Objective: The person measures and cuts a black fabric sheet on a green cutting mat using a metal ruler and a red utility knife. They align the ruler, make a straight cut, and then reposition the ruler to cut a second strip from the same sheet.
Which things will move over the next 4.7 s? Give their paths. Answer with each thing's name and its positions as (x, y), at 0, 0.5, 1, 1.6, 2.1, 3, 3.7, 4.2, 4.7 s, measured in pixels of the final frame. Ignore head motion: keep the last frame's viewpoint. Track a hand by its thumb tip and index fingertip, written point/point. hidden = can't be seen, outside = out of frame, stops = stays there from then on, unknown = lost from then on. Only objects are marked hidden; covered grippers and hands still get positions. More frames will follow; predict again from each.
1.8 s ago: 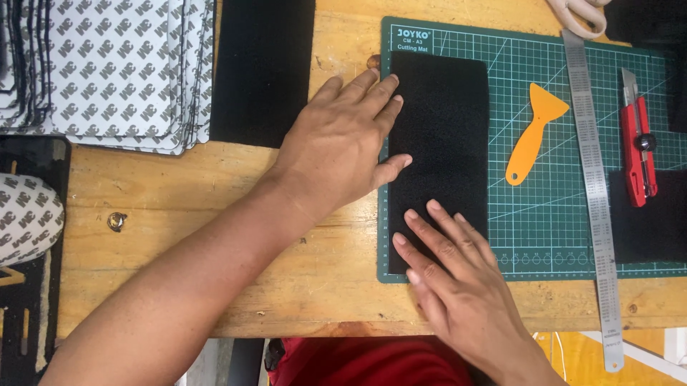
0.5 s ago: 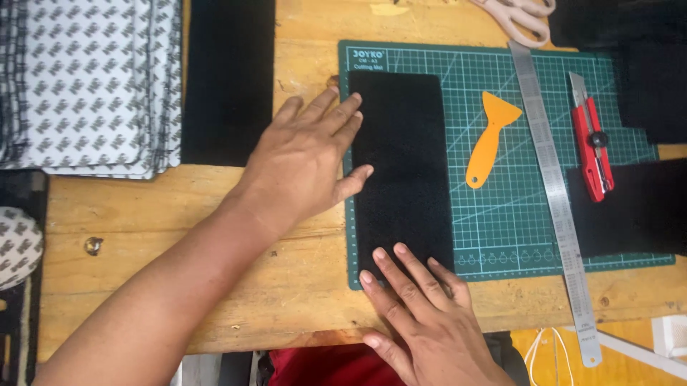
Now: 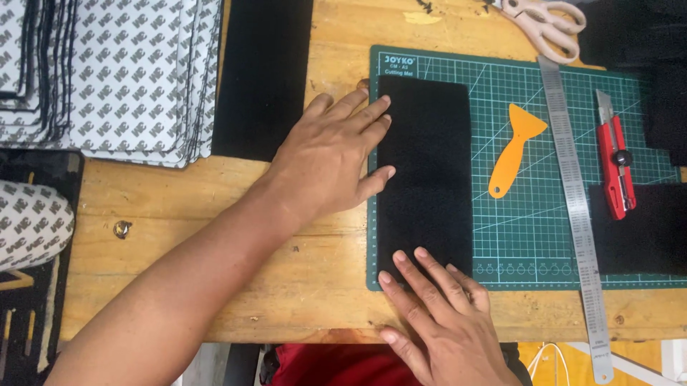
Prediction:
left hand: (392, 171)/(388, 119) (397, 173)/(388, 117) (412, 178)/(400, 119) (430, 168)/(428, 111) (442, 171)/(435, 113) (453, 182)/(444, 113) (457, 190)/(446, 114) stops
right hand: (381, 332)/(381, 276) (382, 329)/(381, 276) (383, 331)/(382, 278) (384, 331)/(383, 277) (384, 330)/(385, 277) (400, 324)/(388, 277) (417, 339)/(419, 292) (590, 325)/(636, 305) (573, 332)/(605, 307)

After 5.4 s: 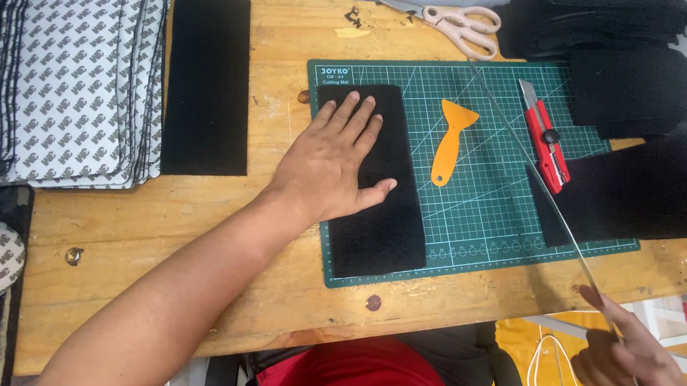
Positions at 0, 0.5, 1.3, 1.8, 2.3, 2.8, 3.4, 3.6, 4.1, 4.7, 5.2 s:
metal ruler: (547, 195) (411, 183) (393, 184) (392, 182) (389, 184) (385, 186) (385, 179) (386, 178) (388, 181) stops
left hand: (396, 184)/(380, 118) (397, 186)/(383, 113) (395, 187)/(382, 115) (391, 183)/(376, 116) (379, 175)/(372, 113) (378, 170)/(381, 119) (393, 180)/(380, 118) stops
right hand: (619, 352)/(581, 291) (441, 316)/(466, 252) (409, 306)/(422, 242) (405, 302)/(418, 240) (398, 302)/(414, 242) (383, 305)/(408, 243) (399, 306)/(376, 267) (382, 308)/(345, 267) (428, 311)/(413, 290) (435, 289)/(433, 259) (410, 305)/(421, 260)

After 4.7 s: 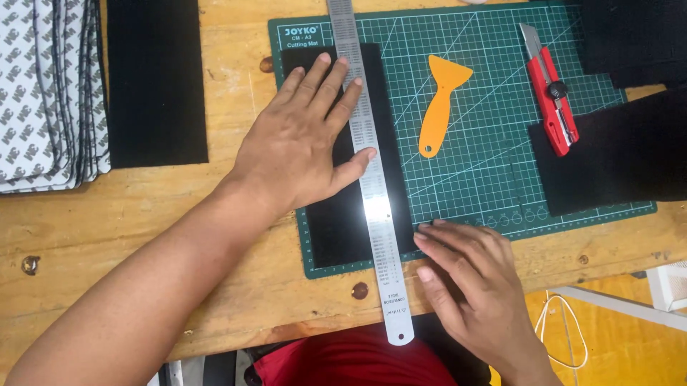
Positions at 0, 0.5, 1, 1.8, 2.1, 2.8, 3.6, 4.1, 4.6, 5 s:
right hand: (421, 272)/(418, 240) (396, 290)/(405, 242) (396, 287)/(403, 243) (400, 290)/(410, 236) (401, 293)/(398, 244) (402, 293)/(394, 250) (403, 293)/(394, 250) (400, 295)/(391, 251) (374, 282)/(343, 241) (369, 282)/(334, 242)

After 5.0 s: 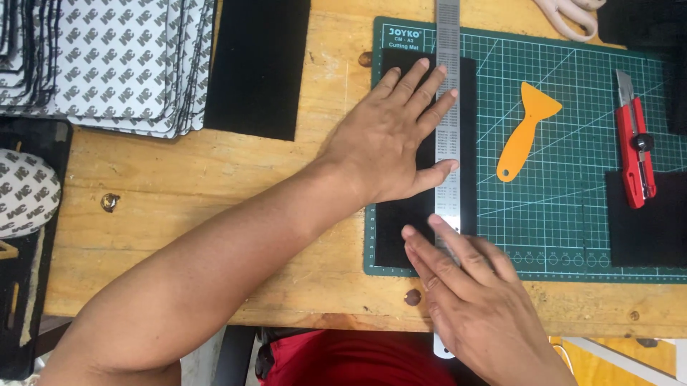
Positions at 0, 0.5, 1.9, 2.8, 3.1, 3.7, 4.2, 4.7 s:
right hand: (432, 291)/(404, 244) (411, 287)/(380, 245) (415, 287)/(380, 248) (414, 289)/(385, 250) (417, 289)/(387, 248) (493, 282)/(482, 237) (478, 288)/(497, 238) (462, 282)/(450, 243)

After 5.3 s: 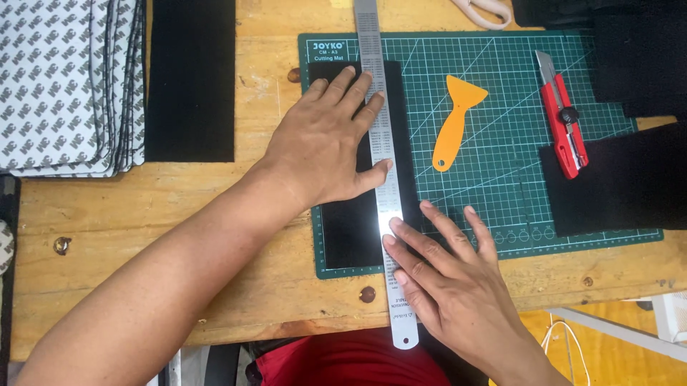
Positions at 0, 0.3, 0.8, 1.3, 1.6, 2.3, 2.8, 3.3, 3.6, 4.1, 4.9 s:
red utility knife: (560, 116) (560, 116) (560, 116) (560, 116) (561, 114) (561, 109) (518, 120) (489, 166) (458, 173) (421, 139) (403, 115)
left hand: (393, 165)/(381, 94) (394, 173)/(384, 95) (395, 207)/(389, 101) (396, 213)/(387, 103) stops
right hand: (400, 276)/(384, 241) (398, 276)/(384, 241) (400, 275)/(386, 242) (400, 284)/(386, 242) (552, 137)/(594, 93) (567, 126)/(585, 105) (506, 149)/(529, 104) (486, 193)/(516, 139) (459, 200)/(486, 147) (421, 168)/(435, 107) (403, 141)/(416, 80)

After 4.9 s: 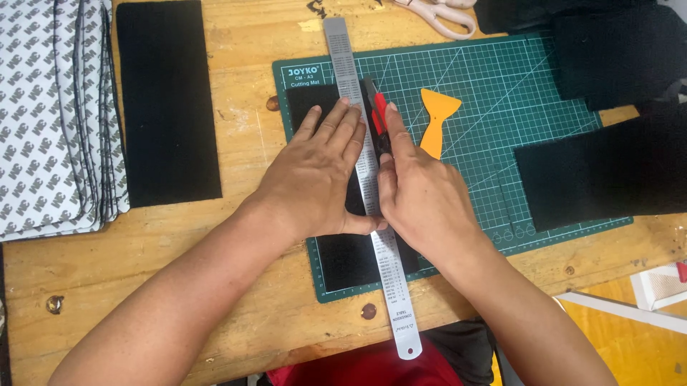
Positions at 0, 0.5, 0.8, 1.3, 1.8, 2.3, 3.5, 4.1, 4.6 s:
red utility knife: (382, 131) (378, 129) (378, 128) (377, 124) (375, 121) (375, 122) (382, 153) (390, 185) (396, 212)
right hand: (386, 164)/(392, 105) (382, 162)/(388, 104) (383, 161)/(387, 104) (380, 159)/(382, 98) (380, 159)/(378, 100) (380, 161)/(378, 102) (389, 199)/(386, 136) (395, 234)/(394, 167) (401, 261)/(400, 198)

